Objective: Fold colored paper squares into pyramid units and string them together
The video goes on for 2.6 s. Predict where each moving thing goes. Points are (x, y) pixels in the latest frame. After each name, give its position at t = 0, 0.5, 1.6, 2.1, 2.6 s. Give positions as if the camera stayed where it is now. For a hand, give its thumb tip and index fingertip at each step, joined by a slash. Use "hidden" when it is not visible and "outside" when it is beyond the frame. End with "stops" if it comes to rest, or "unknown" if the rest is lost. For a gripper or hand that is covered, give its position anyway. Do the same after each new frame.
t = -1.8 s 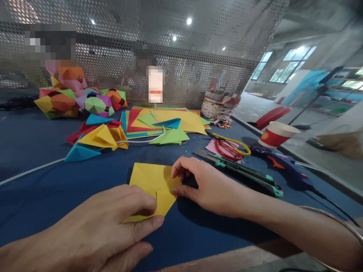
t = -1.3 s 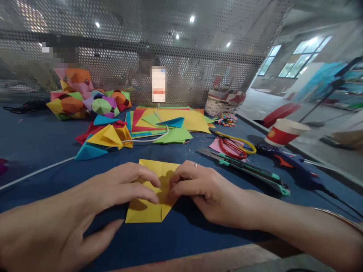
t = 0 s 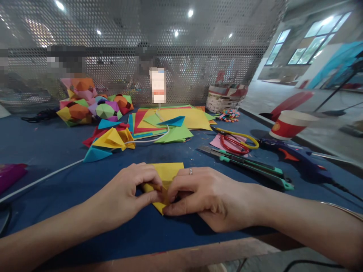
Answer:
yellow origami paper: (164, 185) (164, 185) (160, 184) (159, 184) (158, 181)
left hand: (157, 189)/(158, 196) (156, 190)/(158, 196) (166, 190)/(151, 183) (150, 172)/(135, 173) (151, 245)/(156, 217)
right hand: (186, 203)/(165, 221) (185, 208)/(163, 224) (178, 213)/(154, 221) stops

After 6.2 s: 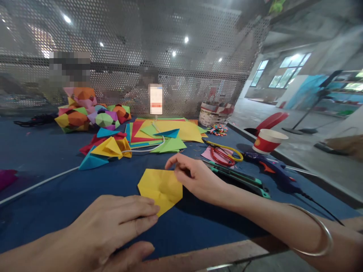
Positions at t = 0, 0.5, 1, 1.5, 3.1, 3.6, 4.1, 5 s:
yellow origami paper: (161, 190) (161, 186) (163, 199) (158, 199) (162, 196) (162, 195) (162, 197) (155, 187)
left hand: (142, 242)/(158, 222) (137, 237)/(157, 212) (139, 236)/(157, 215) (137, 251)/(159, 230) (148, 264)/(170, 229) (148, 257)/(166, 227) unknown
right hand: (176, 174)/(166, 172) (172, 180)/(165, 181) (176, 221)/(174, 225) (163, 207)/(173, 206) (166, 202)/(170, 180) (167, 187)/(166, 171) (179, 177)/(172, 183) (176, 178)/(167, 189)

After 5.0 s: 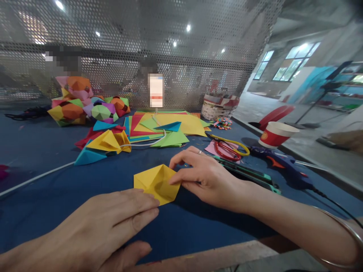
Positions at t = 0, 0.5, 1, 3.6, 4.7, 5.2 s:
yellow origami paper: (157, 184) (167, 198) (166, 197) (170, 194) (154, 169) (138, 128)
left hand: (142, 238)/(158, 213) (134, 236)/(154, 214) (134, 248)/(160, 219) (151, 219)/(162, 221) (156, 153)/(153, 152) (134, 122)/(135, 122)
right hand: (179, 175)/(169, 186) (188, 215)/(186, 230) (174, 211)/(185, 215) (193, 205)/(182, 179) (160, 184)/(167, 180) (134, 139)/(137, 136)

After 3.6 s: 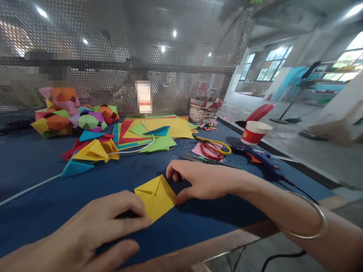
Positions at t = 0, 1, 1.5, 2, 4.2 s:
yellow origami paper: (155, 197) (141, 175) (124, 136) (130, 150) (134, 140)
left hand: (134, 223)/(147, 224) (143, 159)/(141, 158) (120, 131)/(122, 131) (122, 137)/(125, 134) (121, 138)/(122, 135)
right hand: (179, 205)/(169, 182) (146, 189)/(153, 184) (120, 148)/(124, 143) (121, 161)/(124, 155) (131, 149)/(134, 146)

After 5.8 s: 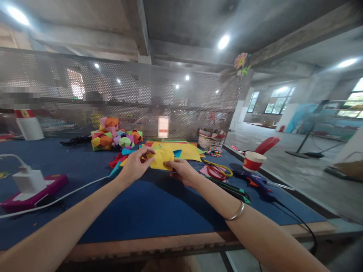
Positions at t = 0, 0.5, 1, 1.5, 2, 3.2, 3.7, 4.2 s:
yellow origami paper: (162, 159) (162, 160) (162, 160) (161, 162) (162, 164) (156, 170) (154, 169) (151, 163)

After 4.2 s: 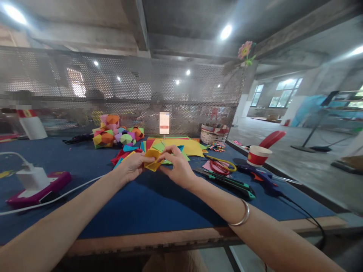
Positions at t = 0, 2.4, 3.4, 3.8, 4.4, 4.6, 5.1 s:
yellow origami paper: (153, 159) (161, 162) (161, 163) (160, 161) (163, 158) stops
right hand: (159, 166)/(157, 164) (159, 162)/(160, 158) (155, 168)/(156, 163) (156, 162)/(157, 159) (162, 162)/(163, 157) stops

